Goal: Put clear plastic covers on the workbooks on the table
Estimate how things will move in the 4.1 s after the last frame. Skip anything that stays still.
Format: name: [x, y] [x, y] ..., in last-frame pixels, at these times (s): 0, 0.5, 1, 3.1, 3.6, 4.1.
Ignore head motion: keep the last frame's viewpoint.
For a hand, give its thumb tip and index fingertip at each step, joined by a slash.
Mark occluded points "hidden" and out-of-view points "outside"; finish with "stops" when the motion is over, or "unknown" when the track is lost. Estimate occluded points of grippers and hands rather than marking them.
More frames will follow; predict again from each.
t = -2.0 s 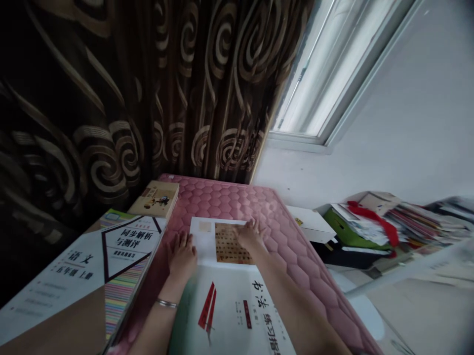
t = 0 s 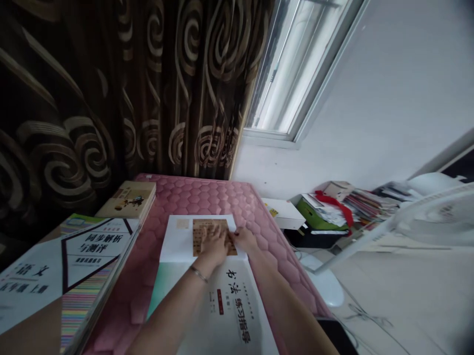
white and green calligraphy workbook: [204, 274] [203, 272] [202, 272] [211, 271] [207, 279] [213, 279]
clear plastic book cover: [204, 266] [204, 265] [203, 266] [211, 271] [207, 279] [213, 279]
left hand: [226, 242]/[224, 231] [237, 247]/[232, 232] [238, 246]/[233, 232] unknown
right hand: [231, 232]/[235, 236] [231, 215]/[239, 217] [232, 217]/[238, 220] [272, 288]/[277, 298] unknown

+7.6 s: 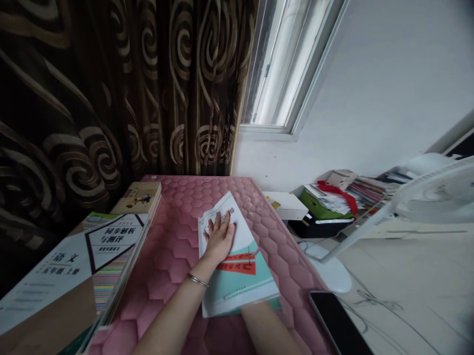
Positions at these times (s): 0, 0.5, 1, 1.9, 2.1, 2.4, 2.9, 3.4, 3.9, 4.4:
white and green calligraphy workbook: [233, 256] [239, 258] [234, 262] [211, 266] stops
clear plastic book cover: [233, 256] [239, 258] [234, 262] [211, 266] stops
left hand: [231, 224]/[226, 213] [248, 234]/[241, 218] [228, 240]/[227, 231] [186, 249]/[193, 236] [202, 247]/[206, 234] [227, 248]/[226, 234] [198, 243]/[196, 230] [221, 237]/[220, 226] [197, 252]/[202, 237] [196, 293]/[197, 267]

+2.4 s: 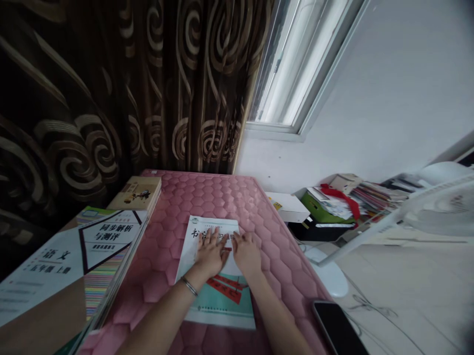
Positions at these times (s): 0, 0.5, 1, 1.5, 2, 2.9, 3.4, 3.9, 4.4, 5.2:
white and green calligraphy workbook: [215, 270] [215, 270] [215, 270] [215, 270] [215, 270] [215, 270] [215, 270] [212, 268] [220, 192] [214, 266]
clear plastic book cover: [215, 270] [215, 270] [215, 270] [215, 270] [215, 270] [215, 270] [215, 270] [212, 268] [220, 192] [214, 266]
left hand: [228, 250]/[227, 235] [198, 244]/[196, 229] [222, 238]/[221, 227] [197, 252]/[202, 237] [193, 296]/[195, 269] [222, 266]/[224, 254] [193, 241]/[193, 228] [193, 242]/[193, 228] [179, 231]/[185, 234] [167, 260]/[167, 247]
right hand: [234, 239]/[233, 232] [227, 235]/[231, 225] [229, 236]/[230, 226] [230, 237]/[230, 226] [228, 238]/[229, 227] [234, 270]/[235, 256] [233, 266]/[238, 256] [234, 260]/[235, 263] [244, 208]/[239, 205] [225, 299]/[216, 293]

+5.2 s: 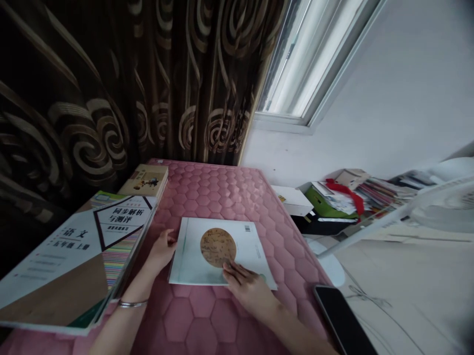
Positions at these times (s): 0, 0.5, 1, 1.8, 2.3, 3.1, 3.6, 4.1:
white and green calligraphy workbook: [221, 250] [220, 253] [221, 252] [220, 253] [220, 260] [220, 260] [219, 270] [218, 264]
clear plastic book cover: [221, 250] [220, 253] [221, 252] [217, 196] [214, 198] [218, 207] stops
left hand: [175, 244]/[175, 232] [175, 254]/[179, 243] [187, 282]/[195, 271] [207, 296]/[218, 273] [209, 292]/[217, 273] [201, 314]/[212, 292] [187, 282]/[191, 288] [187, 227]/[185, 231]
right hand: [230, 280]/[223, 274] [231, 286]/[223, 279] [234, 273]/[231, 275] [243, 176]/[242, 176] [233, 191]/[230, 188] [242, 312]/[230, 297] [246, 284]/[241, 292] [212, 231]/[210, 223]

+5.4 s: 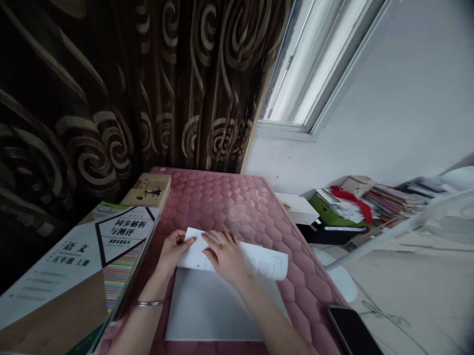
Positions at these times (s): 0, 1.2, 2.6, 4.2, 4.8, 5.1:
left hand: [195, 238]/[189, 239] [190, 238]/[189, 223] [188, 235]/[183, 226] [187, 235]/[182, 231] stops
right hand: [205, 249]/[202, 235] [193, 275]/[189, 253] [252, 220]/[253, 217] [264, 231]/[267, 238] [261, 230]/[262, 237] [259, 231]/[261, 236]

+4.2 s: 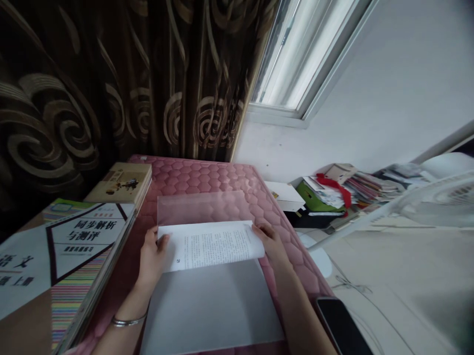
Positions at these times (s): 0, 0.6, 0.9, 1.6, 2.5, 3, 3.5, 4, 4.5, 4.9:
white and green calligraphy workbook: [211, 278] [210, 276] [210, 276] [210, 272] [210, 270] [211, 268] [210, 268] [212, 266] stops
clear plastic book cover: [204, 211] [205, 210] [205, 208] [206, 206] [205, 205] [206, 203] [206, 202] stops

